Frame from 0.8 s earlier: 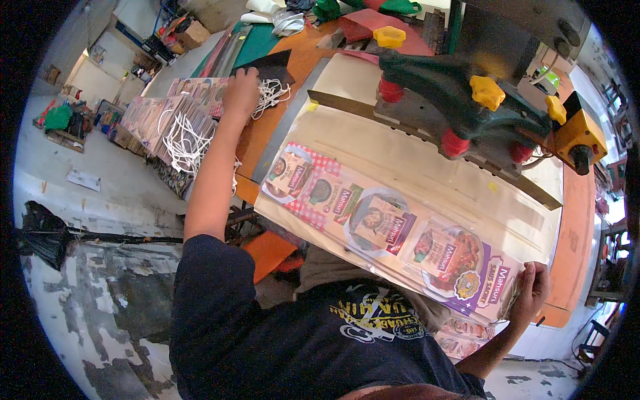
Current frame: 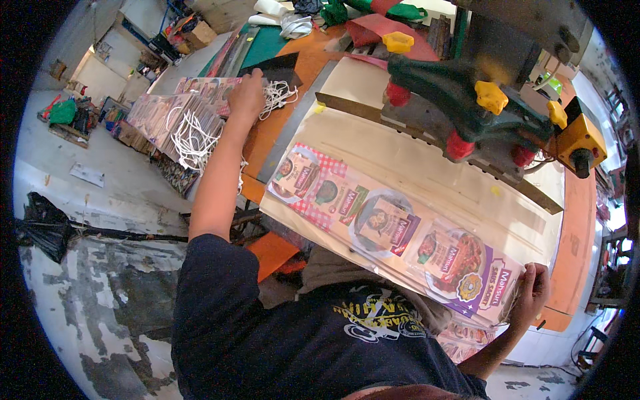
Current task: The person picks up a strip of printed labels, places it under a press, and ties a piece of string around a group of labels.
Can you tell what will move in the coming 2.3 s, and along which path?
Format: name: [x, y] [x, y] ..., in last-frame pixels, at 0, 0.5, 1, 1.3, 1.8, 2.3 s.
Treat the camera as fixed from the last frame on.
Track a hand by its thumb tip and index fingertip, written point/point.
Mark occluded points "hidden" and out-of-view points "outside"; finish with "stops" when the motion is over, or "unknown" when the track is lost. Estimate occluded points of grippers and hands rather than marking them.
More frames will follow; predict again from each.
printed label strip in clear plastic: [210, 93] [213, 91] [209, 93] [211, 92] [228, 100] [232, 100]
left hand: [258, 86]/[257, 78] [254, 85]/[257, 76] [246, 84]/[243, 74] [247, 82]/[243, 75] [303, 93]/[302, 89] [253, 118]/[272, 115]

